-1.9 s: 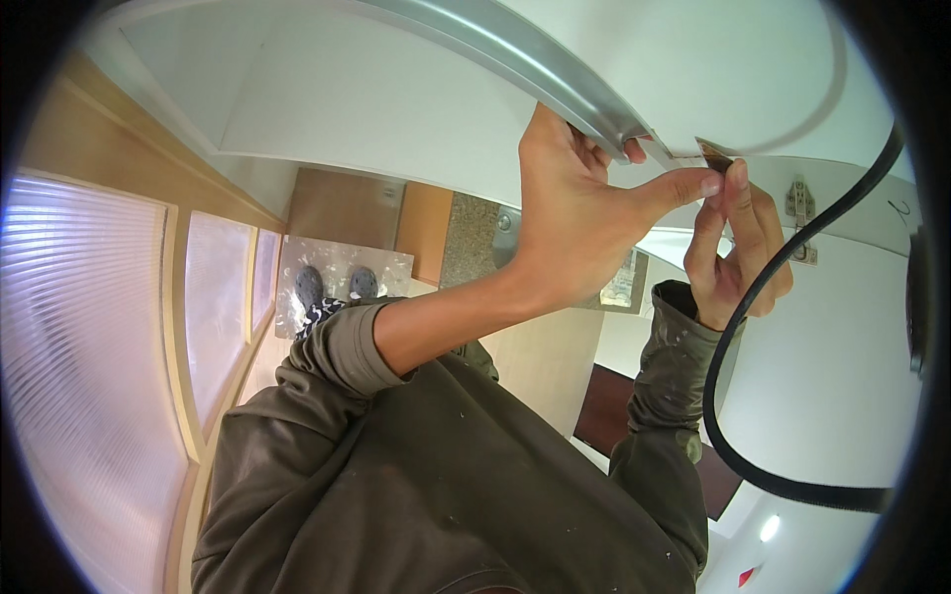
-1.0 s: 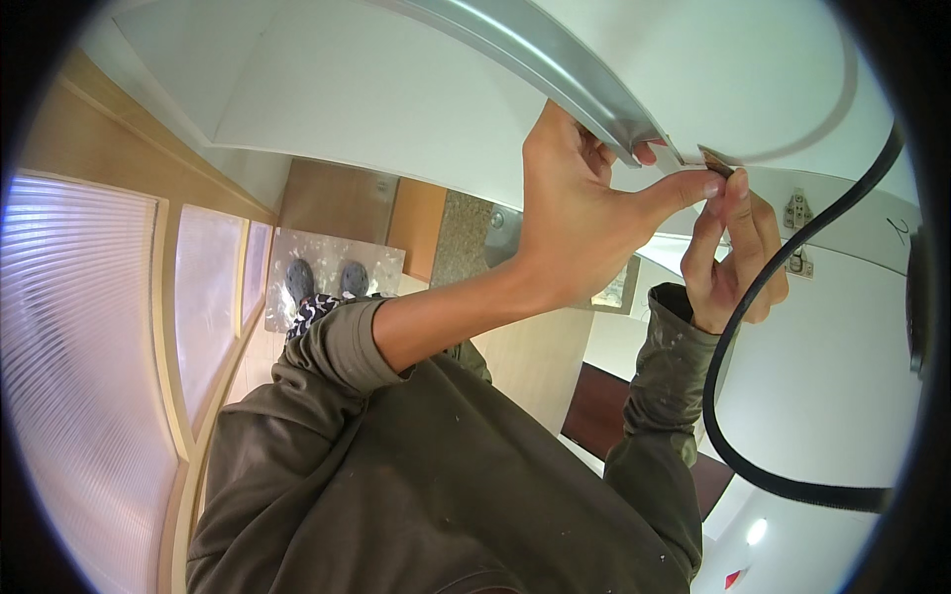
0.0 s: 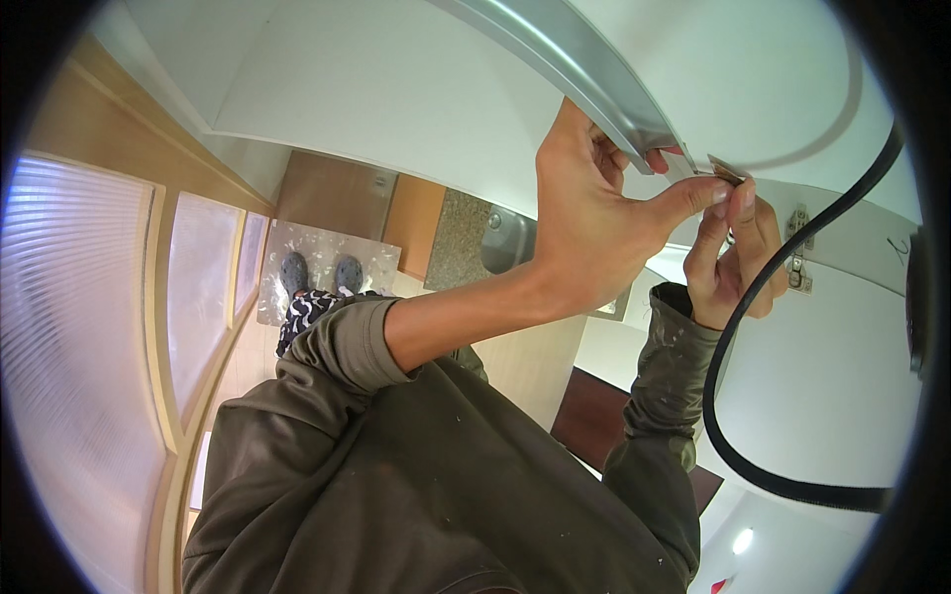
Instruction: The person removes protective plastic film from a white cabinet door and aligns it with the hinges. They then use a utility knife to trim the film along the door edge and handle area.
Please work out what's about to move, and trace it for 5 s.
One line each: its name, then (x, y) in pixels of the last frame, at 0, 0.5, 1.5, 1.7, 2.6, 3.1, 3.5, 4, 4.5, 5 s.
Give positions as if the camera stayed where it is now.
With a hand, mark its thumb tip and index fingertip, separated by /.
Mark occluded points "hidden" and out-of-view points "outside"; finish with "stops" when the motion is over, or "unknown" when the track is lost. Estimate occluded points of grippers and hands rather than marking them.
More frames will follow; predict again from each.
metal utility knife: (730, 177) (736, 177) (724, 198) (726, 200) (705, 212) (705, 216) (710, 219) (724, 202) (720, 197) (706, 185)
white cabinet door with aluminum handle: (728, 67) (737, 71) (733, 70) (737, 68) (712, 55) (716, 61) (715, 58) (714, 42) outside hidden
left hand: (717, 198)/(659, 113) (724, 200)/(669, 108) (709, 180)/(664, 106) (703, 165)/(661, 104) (684, 171)/(642, 101) (693, 174)/(641, 101) (693, 169)/(648, 98) (698, 177)/(652, 100) (680, 145)/(633, 98) (621, 138)/(612, 89)
right hand: (708, 191)/(731, 169) (718, 190)/(735, 169) (705, 176)/(740, 153) (707, 168)/(728, 136) (686, 172)/(699, 141) (695, 177)/(706, 144) (693, 172)/(710, 139) (701, 170)/(714, 132) (699, 192)/(725, 172) (671, 145)/(707, 150)

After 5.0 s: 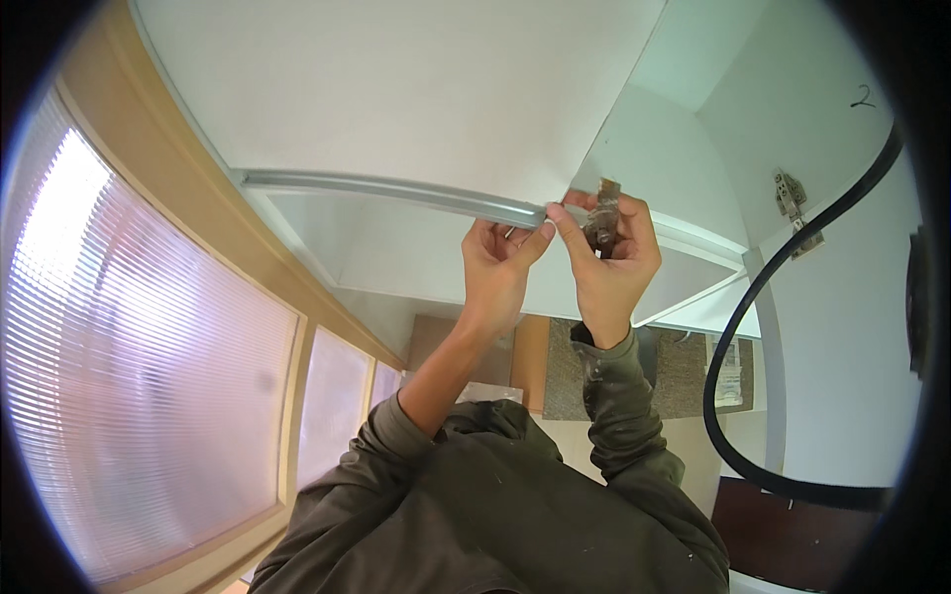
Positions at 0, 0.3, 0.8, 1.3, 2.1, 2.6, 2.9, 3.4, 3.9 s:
metal utility knife: (603, 223) (604, 235) (641, 232) (649, 209) (769, 14) (743, 8) (723, 37) (703, 81) (658, 141)
white cabinet door with aluminum handle: (409, 74) (386, 50) (388, 14) (402, 42) (464, 27) (456, 43) (454, 55) (452, 71) (467, 91)
left hand: (546, 228)/(532, 200) (542, 227)/(533, 203) (555, 218)/(542, 207) (568, 228)/(550, 213) (566, 243)/(546, 218) (565, 240)/(542, 216) (565, 238)/(543, 216) stops
right hand: (558, 215)/(591, 200) (561, 210)/(585, 208) (602, 197)/(621, 183) (595, 183)/(606, 178) outside/(761, 15) outside/(737, 11) (704, 32)/(715, 42) (687, 76)/(699, 81) (648, 140)/(661, 140)

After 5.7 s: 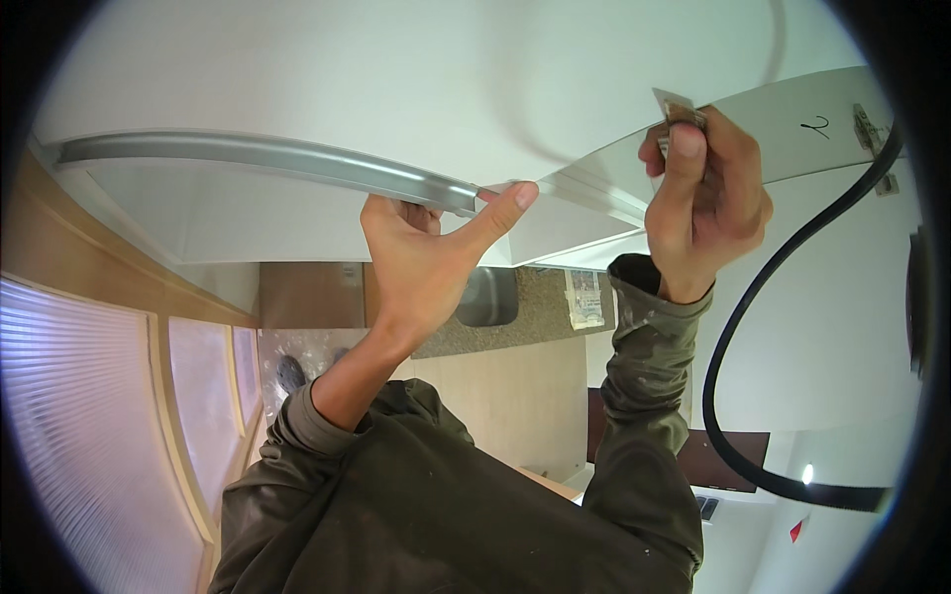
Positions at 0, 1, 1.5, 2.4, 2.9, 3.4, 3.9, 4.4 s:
metal utility knife: (679, 122) (671, 108) (673, 110) (676, 107) (664, 111) (588, 154) (660, 119) (590, 160)
white cabinet door with aluminum handle: (423, 59) (443, 67) (443, 63) (448, 55) (442, 61) (423, 36) (412, 35) (405, 39)
left hand: (525, 198)/(486, 168) (539, 179)/(489, 164) (543, 180)/(495, 160) (550, 179)/(495, 150) (538, 172)/(494, 144) (536, 169)/(482, 146) (526, 174)/(472, 151) (521, 173)/(470, 154)
right hand: (658, 120)/(658, 120) (659, 96)/(663, 98) (654, 103)/(660, 108) (661, 100)/(663, 106) (649, 103)/(649, 110) (587, 140)/(593, 142) (644, 108)/(646, 105) (572, 147)/(583, 144)

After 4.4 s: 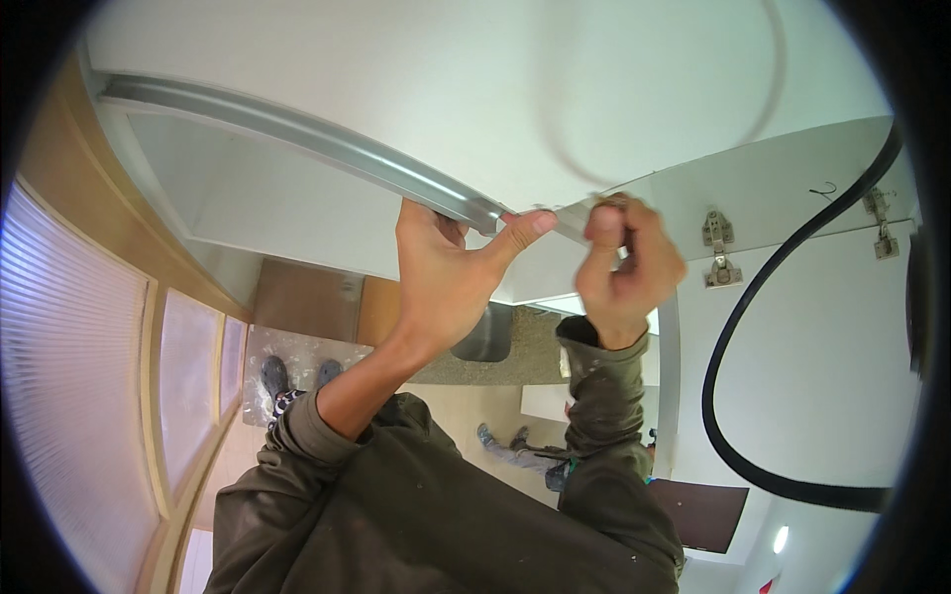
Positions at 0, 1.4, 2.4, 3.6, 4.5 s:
metal utility knife: (612, 211) (597, 262) (618, 196) (666, 210) (688, 209)
white cabinet door with aluminum handle: (461, 67) outside hidden (565, 50) (593, 60)
left hand: (546, 215)/(501, 189) (460, 198)/(450, 179) (453, 216)/(437, 193) (588, 202)/(556, 169) (603, 215)/(550, 158)
right hand: (598, 196)/(608, 195) (633, 202)/(611, 195) (609, 157)/(597, 128) (650, 194)/(649, 179) (676, 193)/(669, 171)

